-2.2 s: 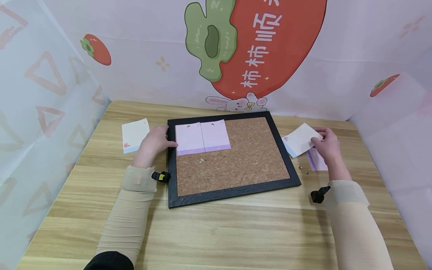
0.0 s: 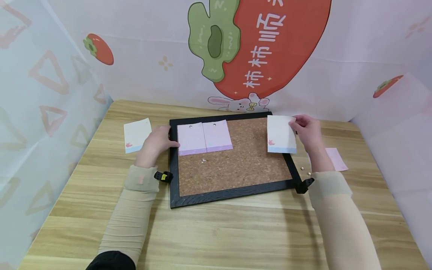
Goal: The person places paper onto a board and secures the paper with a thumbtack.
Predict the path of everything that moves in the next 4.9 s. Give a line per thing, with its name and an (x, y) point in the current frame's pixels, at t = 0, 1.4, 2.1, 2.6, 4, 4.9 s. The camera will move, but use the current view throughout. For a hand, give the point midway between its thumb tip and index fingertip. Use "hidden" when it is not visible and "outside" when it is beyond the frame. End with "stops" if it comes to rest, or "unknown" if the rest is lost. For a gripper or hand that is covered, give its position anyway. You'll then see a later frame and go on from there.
white note paper with blue strip: (281, 134) (257, 138) (250, 136) (248, 135) (242, 134) (242, 134)
right hand: (288, 120) (263, 122) (256, 121) (254, 120) (245, 122) (243, 122)

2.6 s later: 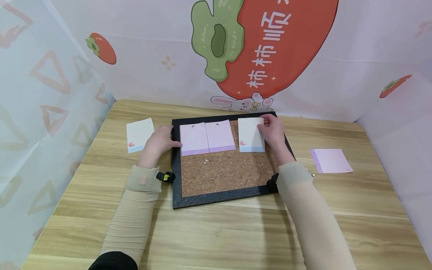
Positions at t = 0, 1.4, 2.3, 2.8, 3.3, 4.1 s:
right hand: (257, 121) (248, 122) (246, 123) (247, 123) (246, 130) (246, 137)

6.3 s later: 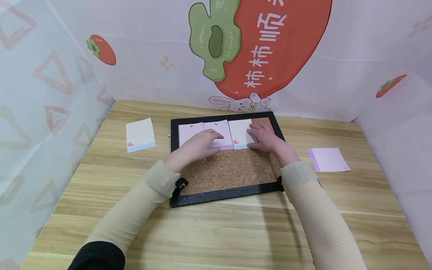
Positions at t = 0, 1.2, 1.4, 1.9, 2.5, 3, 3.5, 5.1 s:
left hand: (219, 144) (236, 140) stops

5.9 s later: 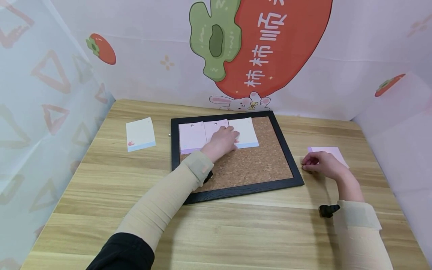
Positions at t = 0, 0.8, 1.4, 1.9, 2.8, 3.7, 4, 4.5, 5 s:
metal thumbtack: (303, 167) (303, 167) (303, 164) (302, 163) (296, 156) (293, 159) (290, 157) (288, 155) (281, 151)
right hand: (301, 168) (301, 169) (303, 165) (302, 163) (295, 157) (292, 154) (292, 153) (286, 152) (278, 149)

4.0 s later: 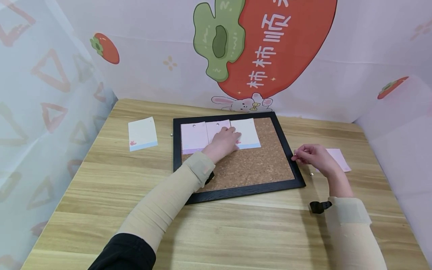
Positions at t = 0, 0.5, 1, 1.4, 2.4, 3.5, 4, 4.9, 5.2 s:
metal thumbtack: (292, 158) (289, 156) (283, 152) (276, 150) (263, 139) (248, 128) (244, 124) stops
right hand: (293, 154) (288, 153) (280, 150) (274, 148) (261, 137) (245, 126) (242, 121) stops

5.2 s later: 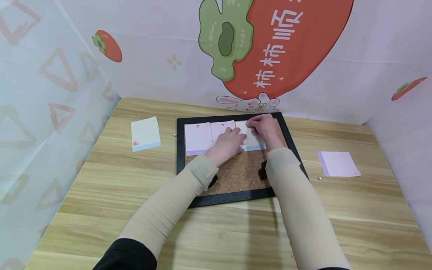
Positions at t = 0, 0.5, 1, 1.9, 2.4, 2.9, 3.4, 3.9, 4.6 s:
right hand: (246, 122) (246, 122) (247, 122) (246, 123) (246, 123) (245, 124) (245, 124) (249, 121) (256, 122)

